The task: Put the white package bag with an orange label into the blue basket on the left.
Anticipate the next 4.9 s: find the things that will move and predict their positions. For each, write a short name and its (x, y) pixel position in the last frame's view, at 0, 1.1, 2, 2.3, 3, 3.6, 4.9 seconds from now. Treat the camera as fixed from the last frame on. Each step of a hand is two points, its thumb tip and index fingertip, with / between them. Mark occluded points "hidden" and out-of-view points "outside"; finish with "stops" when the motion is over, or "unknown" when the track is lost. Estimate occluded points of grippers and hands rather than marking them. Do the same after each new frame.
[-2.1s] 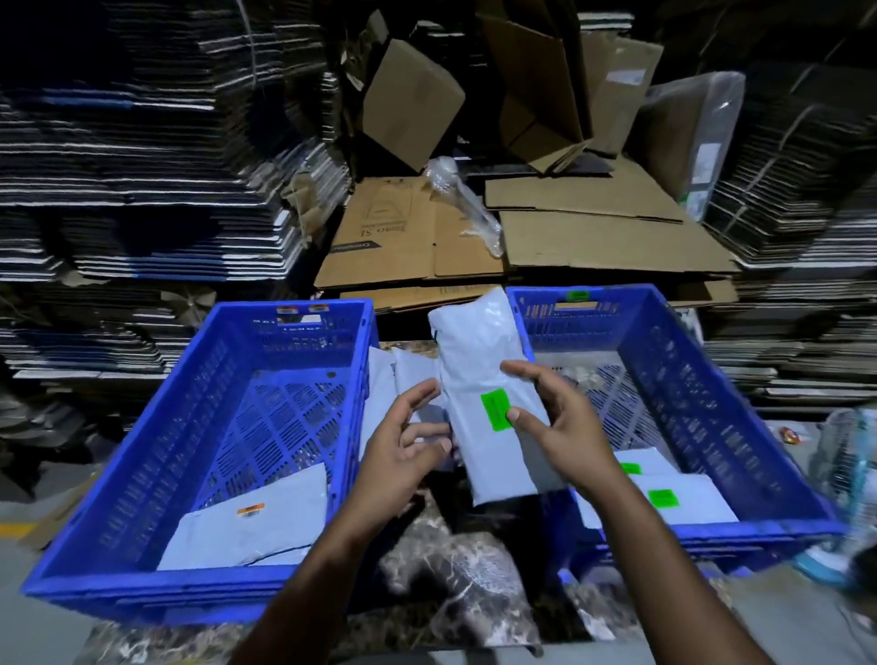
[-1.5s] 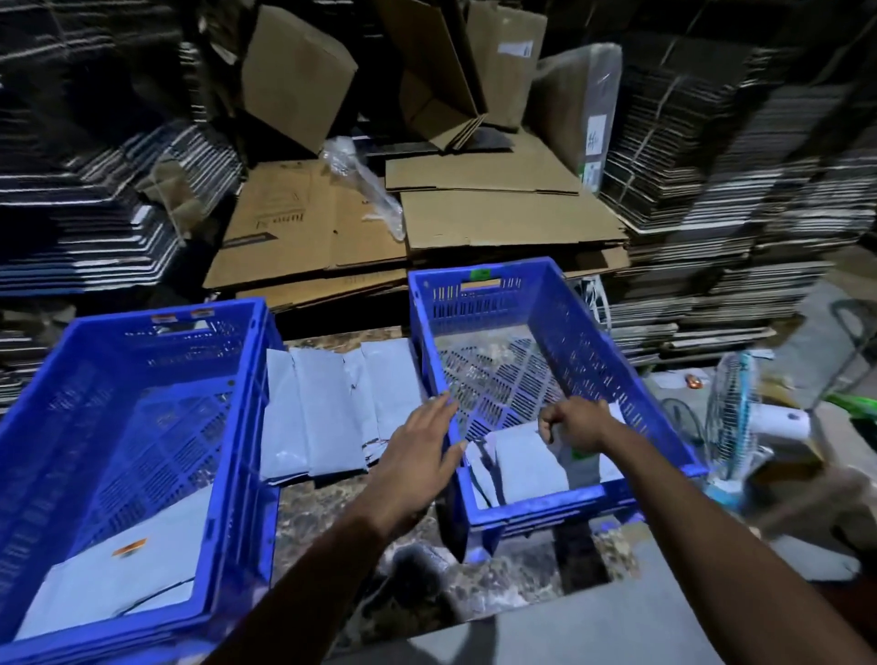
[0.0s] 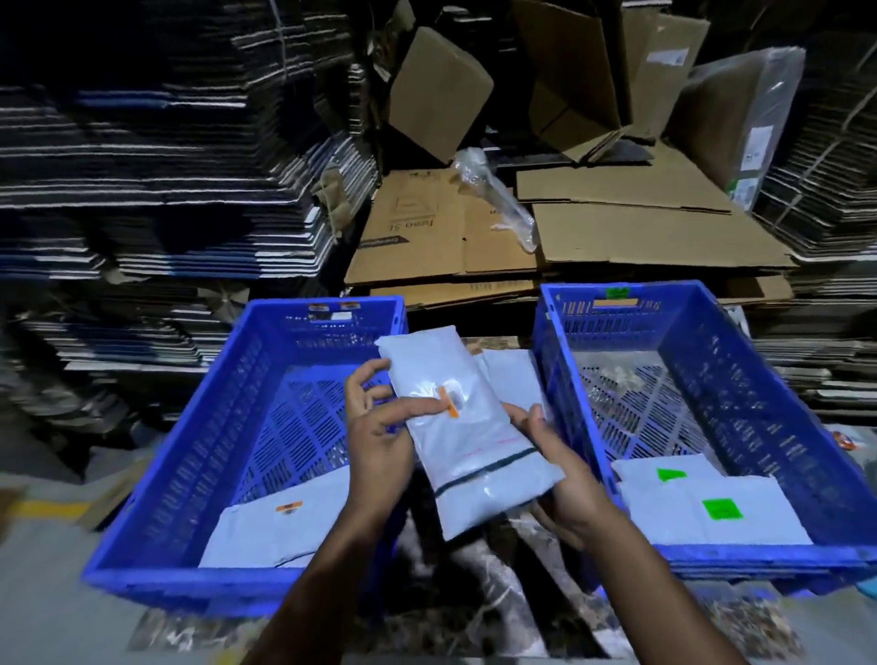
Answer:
white package bag with orange label: (459, 425) (285, 450) (267, 500) stops
white package bag with orange label: hidden (423, 410) (430, 404) (427, 399) (487, 432) (496, 439) (274, 468)
left hand: (447, 411)/(445, 403) (259, 459)/(256, 436) (405, 436)/(410, 409) (401, 432)/(408, 403) (469, 441)/(470, 429) (478, 462)/(468, 421) (258, 467)/(253, 457)
right hand: (523, 409)/(482, 409) (563, 481)/(569, 442) (464, 438)/(459, 434) (429, 409)/(444, 417) (506, 450)/(499, 426) (543, 434)/(520, 420) (357, 502)/(370, 445)

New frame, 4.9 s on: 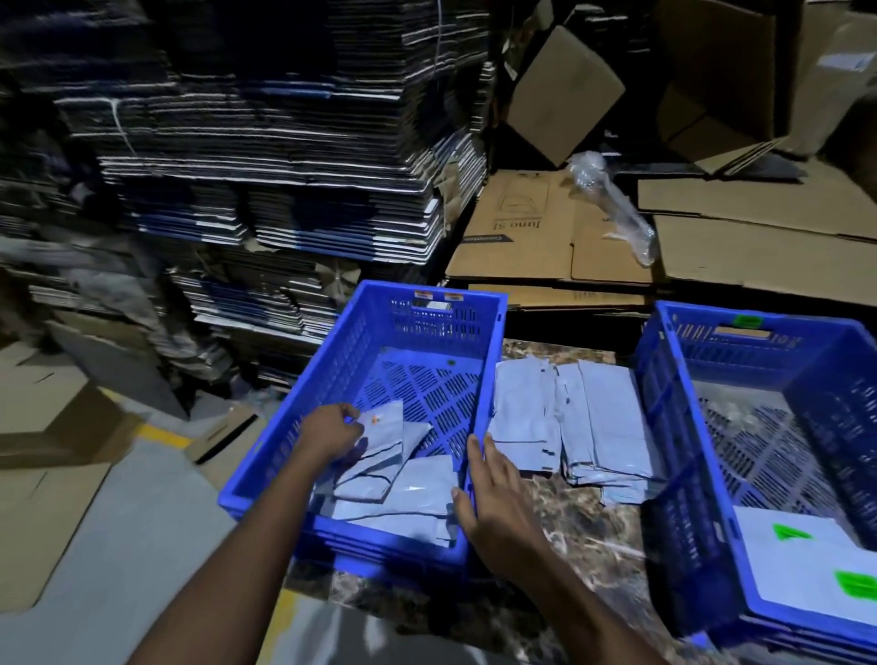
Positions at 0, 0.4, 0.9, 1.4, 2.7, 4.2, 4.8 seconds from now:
white package bag with orange label: (525, 409) (528, 402) (528, 401) (564, 426) (615, 461) (392, 476) (392, 476)
white package bag with orange label: hidden hidden hidden hidden hidden (526, 410) (549, 441)
left hand: (361, 434)/(355, 424) (504, 437)/(515, 417) (508, 438)/(514, 422) (515, 428)/(516, 420) (588, 491)/(581, 439) (485, 436)/(492, 398) (501, 437)/(502, 398)
right hand: (457, 486)/(472, 434) (558, 448)/(553, 440) (519, 416)/(532, 426) (591, 458)/(604, 458) (621, 510)/(628, 453) (535, 464)/(531, 447) (564, 453)/(569, 439)

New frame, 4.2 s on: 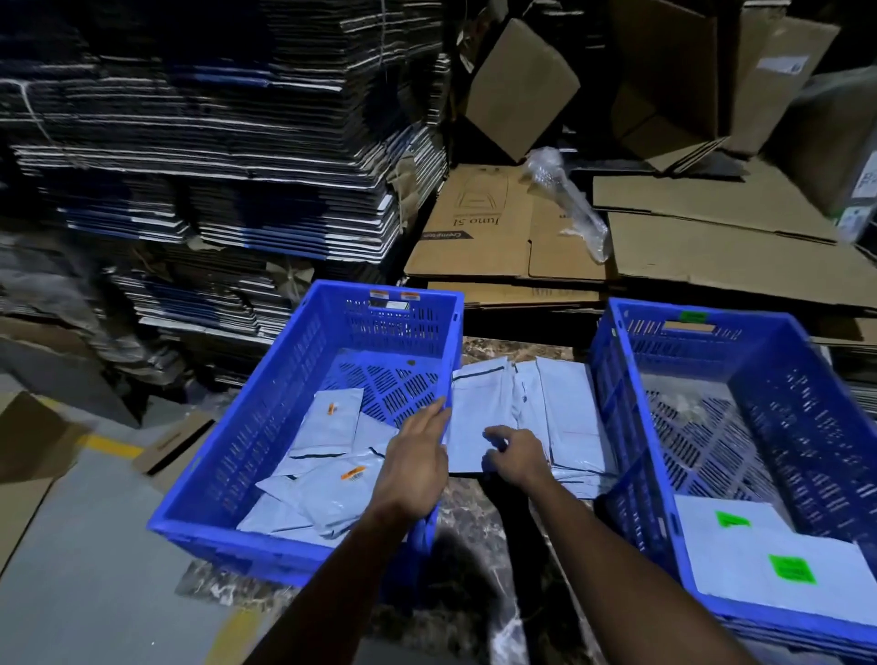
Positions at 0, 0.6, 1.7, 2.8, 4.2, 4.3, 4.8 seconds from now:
white package bag with orange label: (482, 411) (504, 442) (542, 479) (512, 449) (352, 472) (352, 472) hidden
white package bag with orange label: hidden hidden hidden hidden (515, 501) (525, 489) (400, 439)
left hand: (438, 441)/(445, 402) (453, 442)/(455, 402) (514, 463)/(514, 437) (477, 455)/(483, 438) (429, 456)/(429, 417) (429, 456)/(429, 417) (383, 433)/(384, 415)
right hand: (491, 465)/(488, 448) (519, 454)/(524, 439) (598, 447)/(590, 429) (551, 445)/(544, 439) (530, 514)/(535, 514) (538, 501)/(545, 505) (449, 455)/(451, 460)

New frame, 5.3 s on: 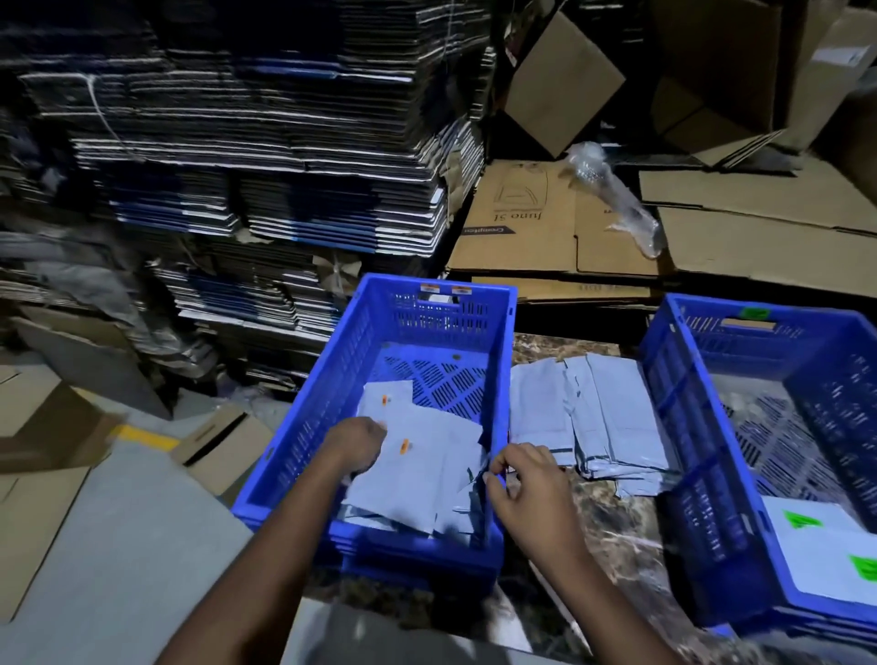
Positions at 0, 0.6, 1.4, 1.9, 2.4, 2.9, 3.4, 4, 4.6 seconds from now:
white package bag with orange label: (385, 402) (384, 361) (437, 441) hidden hidden hidden (406, 404) (422, 404) (415, 474)
white package bag with orange label: hidden hidden hidden hidden (443, 437) (440, 405) (403, 510) stops
white package bag with orange label: (407, 463) (419, 442) (402, 458) (393, 467) (418, 494) (418, 494) hidden hidden hidden
left hand: (378, 426)/(368, 440) (356, 362)/(362, 330) (435, 445)/(413, 444) (366, 447)/(392, 428) (433, 427)/(425, 444) (417, 399)/(422, 397) (403, 484)/(409, 490) (410, 442)/(393, 396) (376, 522)/(407, 474)

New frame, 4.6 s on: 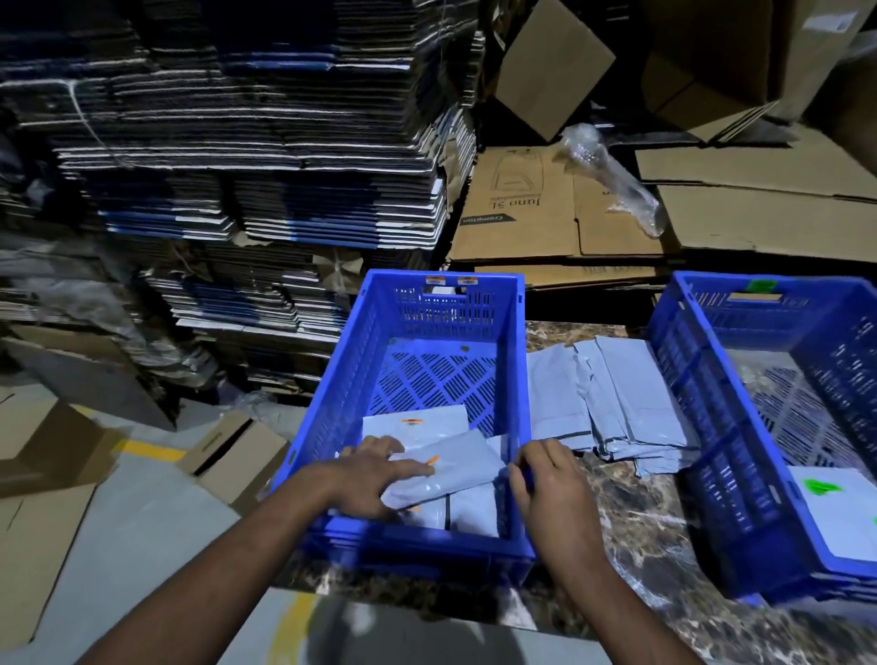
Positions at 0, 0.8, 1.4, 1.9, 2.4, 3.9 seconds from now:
white package bag with orange label: (443, 468) (472, 498) (449, 485) (449, 485) (449, 485) hidden
white package bag with orange label: (555, 394) (555, 394) (557, 394) (615, 381) (643, 376) (429, 482)
left hand: (406, 518)/(431, 469) (451, 468)/(468, 462) (531, 430)/(538, 414) (612, 424)/(567, 391) (609, 398)/(614, 395) (405, 453)/(416, 460)
right hand: (517, 471)/(524, 471) (548, 474)/(547, 465) (565, 416)/(589, 417) (640, 433)/(642, 415) (668, 418)/(663, 397) (597, 441)/(599, 417)

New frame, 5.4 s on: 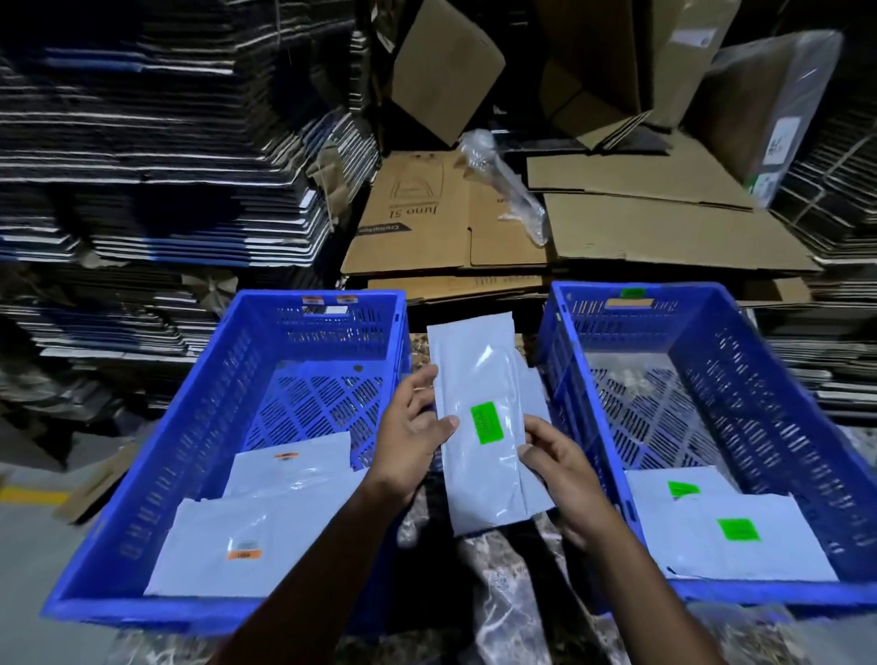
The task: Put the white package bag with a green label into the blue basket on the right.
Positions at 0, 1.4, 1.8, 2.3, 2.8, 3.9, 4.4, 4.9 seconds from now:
white package bag with green label: (482, 422) (695, 527) (718, 520) (718, 520) (718, 520) (718, 520) (718, 520) hidden
white package bag with orange label: hidden (483, 430) (458, 419) (455, 407) (475, 395) (434, 427) (313, 440) (265, 504)
left hand: (449, 425)/(439, 379) (617, 459)/(619, 419) (500, 425)/(484, 407) (474, 424)/(446, 423) (462, 412)/(462, 412) (446, 464)/(419, 381) (326, 483)/(303, 398) (210, 532)/(281, 489)
right hand: (511, 445)/(503, 418) (734, 502)/(711, 518) (700, 413)/(676, 404) (591, 460)/(580, 460) (554, 429)/(546, 420) (458, 444)/(453, 393) (356, 465)/(344, 408) (387, 444)/(378, 414)

